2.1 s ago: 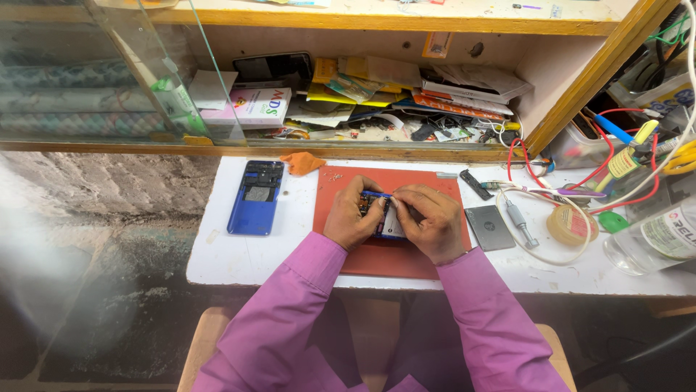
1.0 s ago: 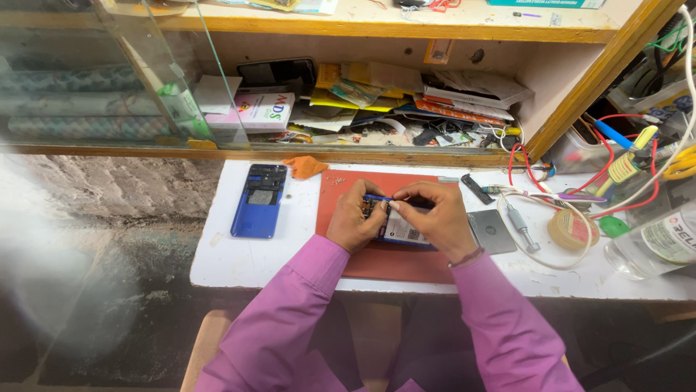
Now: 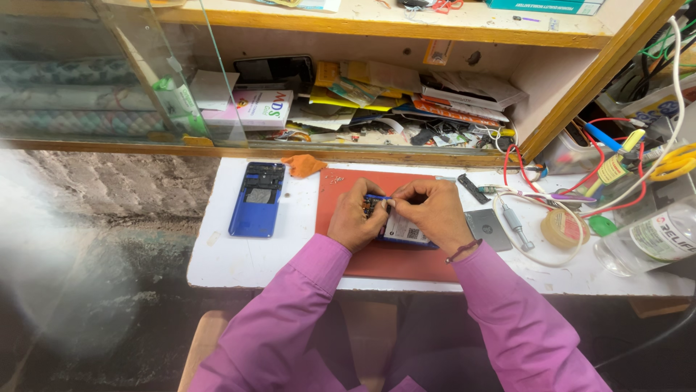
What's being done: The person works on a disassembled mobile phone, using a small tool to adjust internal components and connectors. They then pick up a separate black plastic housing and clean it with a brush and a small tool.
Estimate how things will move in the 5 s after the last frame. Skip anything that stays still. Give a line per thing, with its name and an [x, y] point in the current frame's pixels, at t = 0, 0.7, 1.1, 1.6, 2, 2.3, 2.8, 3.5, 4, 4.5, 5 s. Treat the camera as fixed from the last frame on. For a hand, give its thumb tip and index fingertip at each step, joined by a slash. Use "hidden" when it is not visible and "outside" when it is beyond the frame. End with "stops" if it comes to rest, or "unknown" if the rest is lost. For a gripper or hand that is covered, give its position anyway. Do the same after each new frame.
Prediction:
right hand: [395, 202]/[394, 202] [389, 199]/[391, 197] [392, 199]/[392, 196] [391, 200]/[392, 197] [392, 201]/[394, 198] [392, 201]/[393, 197] [398, 200]/[395, 195] [399, 205]/[397, 196] [445, 207]/[435, 200] [442, 212]/[434, 201] [437, 212]/[434, 205]

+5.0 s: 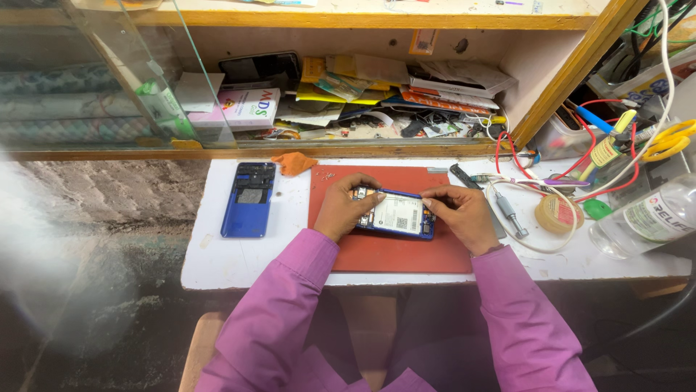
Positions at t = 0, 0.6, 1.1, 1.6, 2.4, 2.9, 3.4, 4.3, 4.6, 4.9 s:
opened blue phone with exposed battery and circuit board: [393, 212] [391, 213] [390, 213] [387, 212] [379, 213] [377, 212] [378, 214] [376, 219] stops
left hand: [382, 197]/[379, 189] [379, 192]/[376, 190] [371, 184]/[375, 189] [367, 187]/[375, 187] [368, 196]/[367, 189] [367, 195]/[367, 192] [363, 199]/[363, 187] [360, 202]/[359, 199] stops
right hand: [428, 203]/[424, 196] [418, 198]/[422, 194] [411, 198]/[415, 194] [405, 200]/[411, 200] [384, 195]/[383, 186] [379, 195]/[380, 187] [380, 198]/[379, 190] stops

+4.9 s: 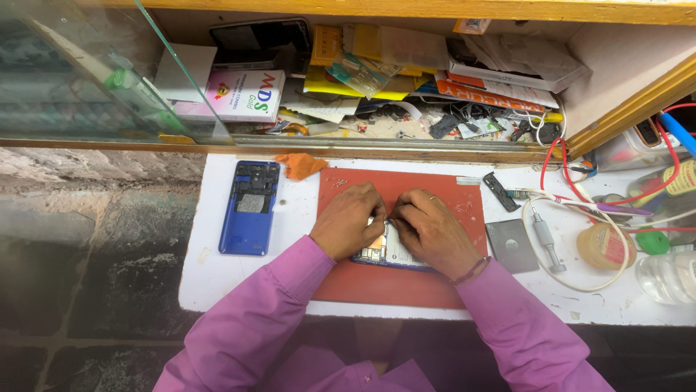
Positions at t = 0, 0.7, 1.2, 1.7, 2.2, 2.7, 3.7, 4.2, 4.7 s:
left hand: [378, 220]/[374, 217] [380, 215]/[375, 219] [379, 214]/[373, 220] [378, 215]/[372, 220] [357, 221]/[363, 216] [366, 221]/[366, 217] [376, 219]/[373, 215] stops

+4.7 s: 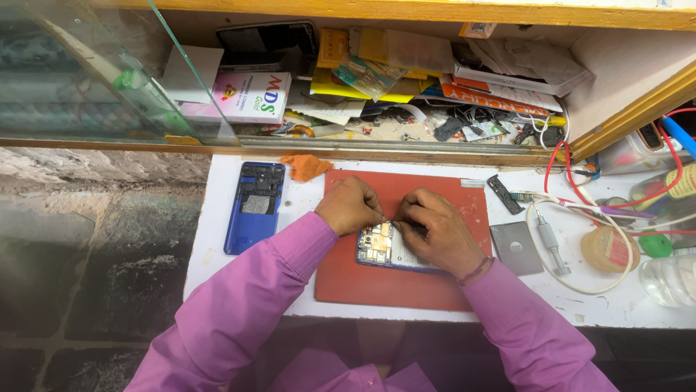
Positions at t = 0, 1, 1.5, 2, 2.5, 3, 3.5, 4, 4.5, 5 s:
left hand: [380, 222]/[375, 217] [379, 219]/[375, 216] [379, 222]/[375, 217] [382, 262]/[377, 218] [385, 269]/[376, 213] [391, 248]/[385, 216] [389, 233]/[389, 221] stops
right hand: [400, 227]/[402, 219] [404, 232]/[395, 223] [401, 230]/[396, 221] [400, 227]/[402, 219] [402, 224]/[401, 219] [404, 235]/[404, 228] [406, 235]/[404, 230] [409, 239]/[407, 236] stops

